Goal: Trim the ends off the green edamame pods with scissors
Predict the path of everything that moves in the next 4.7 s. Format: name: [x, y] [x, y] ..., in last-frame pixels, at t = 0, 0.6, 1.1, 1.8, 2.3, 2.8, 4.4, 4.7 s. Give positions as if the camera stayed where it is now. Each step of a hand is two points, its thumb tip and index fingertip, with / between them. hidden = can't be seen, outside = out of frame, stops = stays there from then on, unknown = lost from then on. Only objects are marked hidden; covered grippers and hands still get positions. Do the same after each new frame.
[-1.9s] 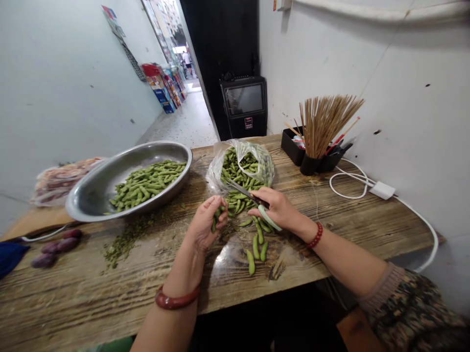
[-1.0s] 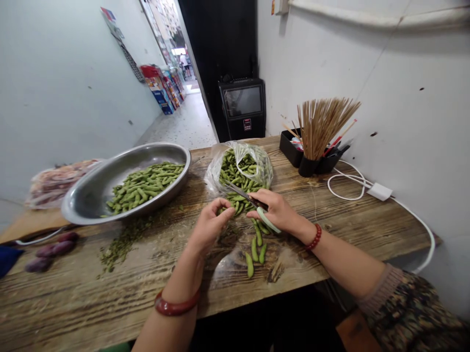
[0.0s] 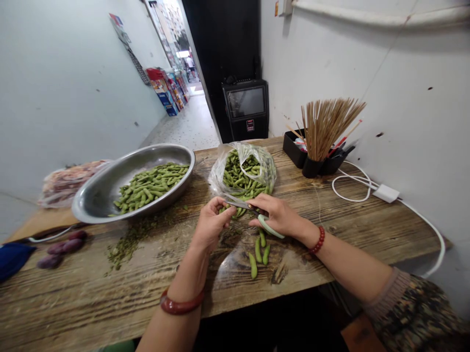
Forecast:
scissors with pale green handles: [253, 209] [254, 209] [253, 211] [252, 211] [254, 205] [253, 209] [263, 195] [263, 194]
handful of green edamame pods: [222, 210] [224, 211] [224, 211] [225, 212] [217, 219] [223, 221] hidden hidden
left hand: [239, 208]/[229, 208] [240, 208]/[240, 210] [241, 209]/[241, 209] [242, 211]/[242, 210] [228, 201]/[226, 202] [236, 205]/[234, 207] [261, 236]/[266, 228] [256, 227]/[255, 226]
right hand: [251, 224]/[245, 204] [252, 223]/[245, 204] [252, 227]/[243, 206] [251, 226]/[243, 207] [250, 224]/[246, 199] [249, 229]/[243, 204] [255, 206]/[255, 189] [255, 206]/[255, 189]

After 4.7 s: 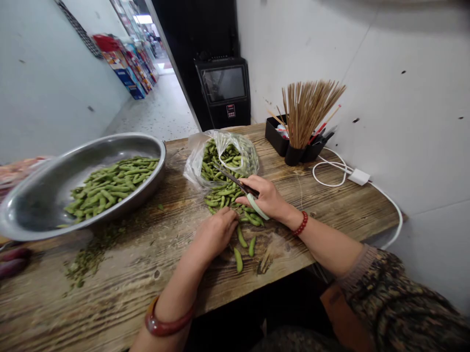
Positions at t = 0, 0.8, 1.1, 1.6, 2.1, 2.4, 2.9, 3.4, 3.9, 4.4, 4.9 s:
scissors with pale green handles: [245, 189] [242, 194] [238, 197] [233, 203] [234, 204] [235, 207] [240, 196] [239, 195] [237, 204] [235, 206] [237, 199]
handful of green edamame pods: hidden [200, 221] [196, 219] [203, 221] [204, 220] [202, 220] [202, 214] [202, 208] [205, 209] [203, 210] [199, 209]
left hand: [239, 223]/[238, 222] [213, 205]/[210, 202] [205, 199]/[201, 205] [211, 197]/[211, 203] [211, 197]/[211, 203] [208, 199]/[206, 203] [230, 216]/[235, 212] [219, 204]/[215, 204] [222, 205]/[220, 203] [222, 206]/[219, 206] [215, 203]/[210, 204]
right hand: [236, 202]/[236, 184] [233, 207]/[232, 189] [233, 217]/[228, 193] [231, 225]/[224, 199] [231, 221]/[224, 200] [233, 223]/[224, 203] [235, 210]/[230, 190] [234, 215]/[229, 190] [233, 227]/[224, 199] [232, 225]/[224, 205] [233, 218]/[228, 199]

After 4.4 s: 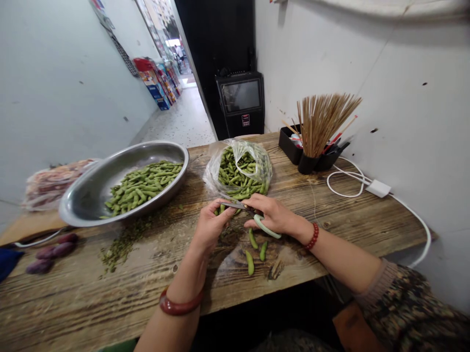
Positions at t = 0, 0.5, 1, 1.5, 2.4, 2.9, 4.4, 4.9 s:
scissors with pale green handles: [250, 209] [252, 202] [248, 206] [249, 207] [254, 197] [253, 198] [261, 186] [260, 186]
large steel basin of edamame: [126, 183] [126, 183] [126, 183] [126, 183] [126, 183] [131, 187] [124, 209] [124, 209]
right hand: [246, 227]/[240, 208] [248, 220]/[243, 202] [247, 227]/[240, 201] [246, 228]/[239, 203] [250, 209]/[247, 191] [249, 211]/[246, 193] [252, 196]/[253, 180] [251, 196]/[252, 180]

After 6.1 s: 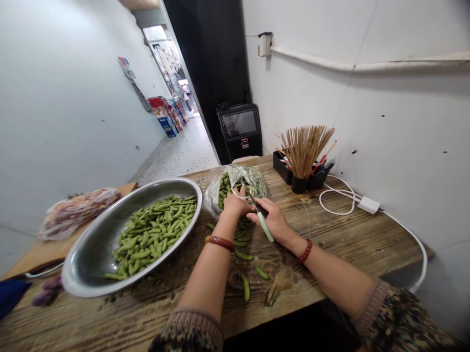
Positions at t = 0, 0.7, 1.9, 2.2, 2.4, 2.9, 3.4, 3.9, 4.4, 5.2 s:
scissors with pale green handles: [257, 209] [256, 207] [247, 223] [247, 225] [248, 220] [248, 223] [248, 224] [248, 224] [249, 222] [251, 219]
left hand: [253, 205]/[245, 187] [244, 202]/[243, 190] [228, 232]/[233, 227] [225, 228]/[226, 227] [220, 225]/[222, 225] [227, 230]/[225, 227] [225, 230]/[229, 223] [224, 229]/[228, 229] stops
right hand: [248, 215]/[248, 201] [248, 215]/[248, 200] [247, 236]/[240, 220] [247, 239]/[241, 225] [245, 235]/[241, 219] [243, 238]/[239, 221] [243, 240]/[239, 220] [244, 241]/[239, 221] [246, 237]/[240, 217] [247, 235]/[243, 214]

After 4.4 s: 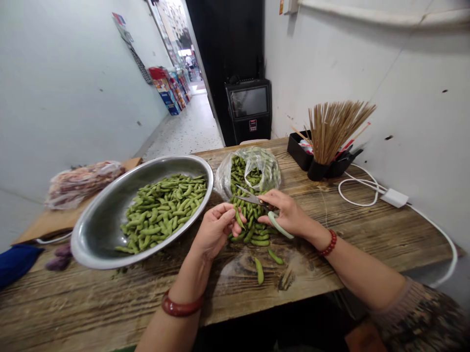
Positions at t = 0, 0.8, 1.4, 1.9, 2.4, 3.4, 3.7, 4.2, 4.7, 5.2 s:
small bunch of green edamame pods: [239, 218] [237, 217] [236, 217] [233, 214] [237, 217] [232, 211] [234, 213] [235, 212] [231, 212] [226, 212]
left hand: [238, 210]/[238, 214] [238, 209]/[238, 211] [237, 212]/[238, 210] [245, 214]/[245, 211] [247, 216]/[246, 213] [239, 209]/[231, 210] [247, 214]/[244, 213] [240, 214]/[239, 213] [243, 216]/[239, 218] [240, 212]/[237, 213]
right hand: [260, 221]/[254, 200] [261, 218]/[257, 197] [260, 220]/[255, 200] [259, 231]/[249, 208] [258, 228]/[252, 211] [257, 232]/[251, 206] [258, 233]/[250, 210] [260, 224]/[255, 206] [258, 221]/[255, 205] [257, 221]/[255, 206]

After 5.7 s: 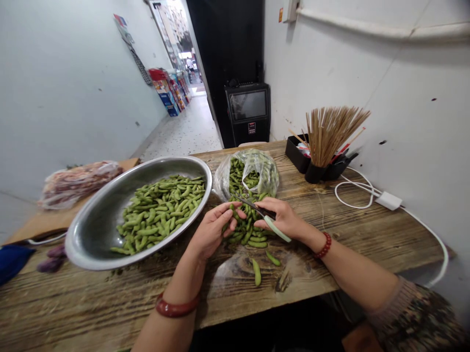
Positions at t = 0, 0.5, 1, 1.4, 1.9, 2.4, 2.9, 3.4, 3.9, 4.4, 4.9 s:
small bunch of green edamame pods: [232, 212] [236, 217] [233, 214] [235, 218] [231, 206] [228, 207] [231, 211] [231, 212] [223, 219] [229, 216] [237, 219]
left hand: [237, 210]/[243, 205] [240, 212]/[242, 214] [244, 214]/[247, 218] [243, 214]/[246, 221] [237, 210]/[237, 208] [234, 210]/[229, 206] [239, 213]/[234, 209] [241, 214]/[236, 210] [226, 203]/[224, 209] [242, 216]/[242, 214] [242, 220]/[246, 217]
right hand: [255, 226]/[252, 211] [255, 231]/[249, 210] [254, 235]/[248, 211] [254, 236]/[248, 213] [254, 224]/[252, 206] [253, 232]/[250, 208] [253, 236]/[249, 211] [252, 233]/[249, 211] [256, 221]/[255, 203] stops

